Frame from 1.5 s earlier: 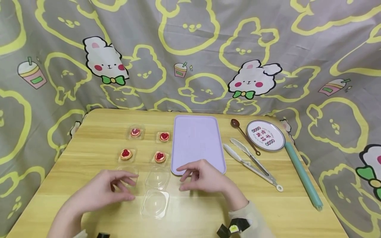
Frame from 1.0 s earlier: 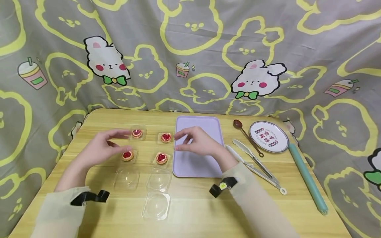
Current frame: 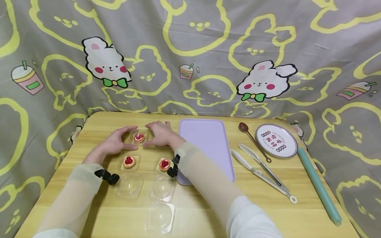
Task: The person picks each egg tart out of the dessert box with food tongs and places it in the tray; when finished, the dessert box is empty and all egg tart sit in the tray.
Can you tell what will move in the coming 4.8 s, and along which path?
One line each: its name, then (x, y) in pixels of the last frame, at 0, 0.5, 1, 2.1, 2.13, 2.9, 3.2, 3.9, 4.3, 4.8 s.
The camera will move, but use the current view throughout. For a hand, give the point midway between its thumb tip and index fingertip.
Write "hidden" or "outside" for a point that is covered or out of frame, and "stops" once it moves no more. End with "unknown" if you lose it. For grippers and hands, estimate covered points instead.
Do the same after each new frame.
clear plastic dome lid: (139, 137) (138, 137) (138, 136) (147, 135) (148, 135) (178, 148) (185, 150) (190, 151) (191, 150) (190, 155)
left hand: (137, 137) (137, 139) (137, 141) (133, 130) (133, 130) (170, 148) (178, 148) (180, 151) (178, 154) (182, 156)
right hand: (143, 135) (140, 137) (140, 138) (150, 134) (150, 135) (180, 149) (190, 148) (197, 149) (196, 151) (195, 155)

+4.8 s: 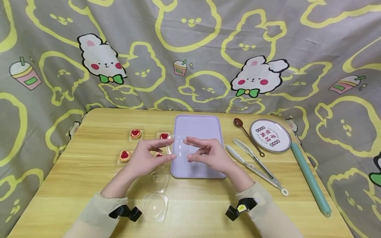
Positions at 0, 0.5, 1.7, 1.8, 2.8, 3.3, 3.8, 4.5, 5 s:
clear plastic dome lid: (182, 148) (172, 155) (116, 199) (115, 201) (112, 207) (117, 205) stops
left hand: (174, 150) (164, 157) (109, 201) (107, 204) (104, 210) (97, 206) (114, 182) (151, 158) (156, 156)
right hand: (187, 148) (179, 155) (125, 197) (124, 200) (123, 210) (143, 187) (181, 166) (231, 158) (252, 161)

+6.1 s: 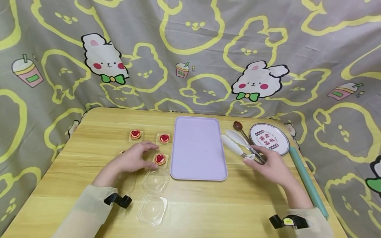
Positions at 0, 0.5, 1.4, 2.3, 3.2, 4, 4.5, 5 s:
white-tipped metal food tongs: (251, 153) (222, 145) (189, 148) (178, 151) (192, 144) (213, 136) (214, 137) (218, 134)
egg tart with red topping: (160, 159) (160, 159) (160, 159) (160, 157) (168, 146) (192, 134) stops
right hand: (248, 154) (221, 146) (187, 150) (181, 155) (192, 147) (214, 140) (214, 138) (218, 135)

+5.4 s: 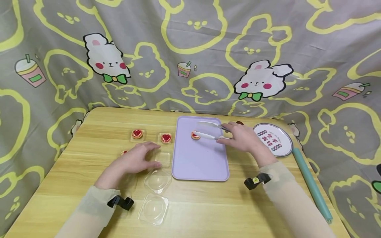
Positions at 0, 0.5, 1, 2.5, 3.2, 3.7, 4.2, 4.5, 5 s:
white-tipped metal food tongs: (219, 133) (210, 131) (200, 130) (182, 130) (181, 131) (186, 127) (210, 124) (224, 126) (230, 134)
egg tart with red topping: (166, 138) (166, 138) (166, 138) (165, 136) (164, 135) (168, 131) (189, 126) (203, 128) (210, 135)
left hand: (160, 156) (160, 140) (163, 133) stops
right hand: (219, 133) (209, 132) (198, 131) (184, 133) (183, 134) (187, 130) (209, 125) (225, 127) (232, 136)

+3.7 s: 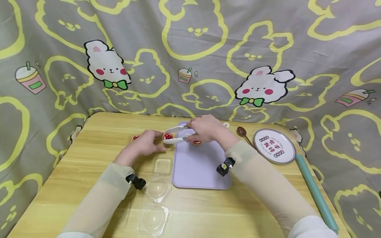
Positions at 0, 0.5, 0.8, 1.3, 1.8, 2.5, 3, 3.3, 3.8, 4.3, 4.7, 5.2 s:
white-tipped metal food tongs: (187, 133) (211, 130) (225, 132) (231, 140) (233, 141) (229, 138) (213, 137) (199, 135) (182, 134) (165, 132) (154, 133) (152, 134)
egg tart with red topping: (168, 137) (189, 132) (204, 134) (211, 140) stops
left hand: (165, 142) (164, 142) (164, 141) (164, 141) (164, 141) (163, 139) (143, 135) (133, 135) (134, 137) stops
right hand: (188, 136) (210, 131) (226, 133) (234, 142) (234, 142) (229, 138) (213, 138) (199, 136) (180, 134) (162, 132) (155, 136) (152, 136)

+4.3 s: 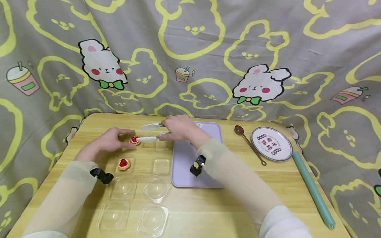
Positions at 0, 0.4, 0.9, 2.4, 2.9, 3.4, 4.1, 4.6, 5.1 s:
white-tipped metal food tongs: (163, 132) (152, 134) (150, 135) (198, 137) (216, 150) (219, 154) (224, 150) (214, 147) (196, 149)
egg tart with red topping: (135, 141) (135, 141) (135, 140) (177, 140) (195, 151) (198, 154) stops
left hand: (133, 139) (134, 138) (134, 139) (133, 139) (134, 139) (134, 139) (133, 137) (125, 146) (124, 162)
right hand: (160, 133) (153, 136) (150, 137) (199, 141) (216, 152) (219, 157) (225, 152) (214, 149) (196, 151)

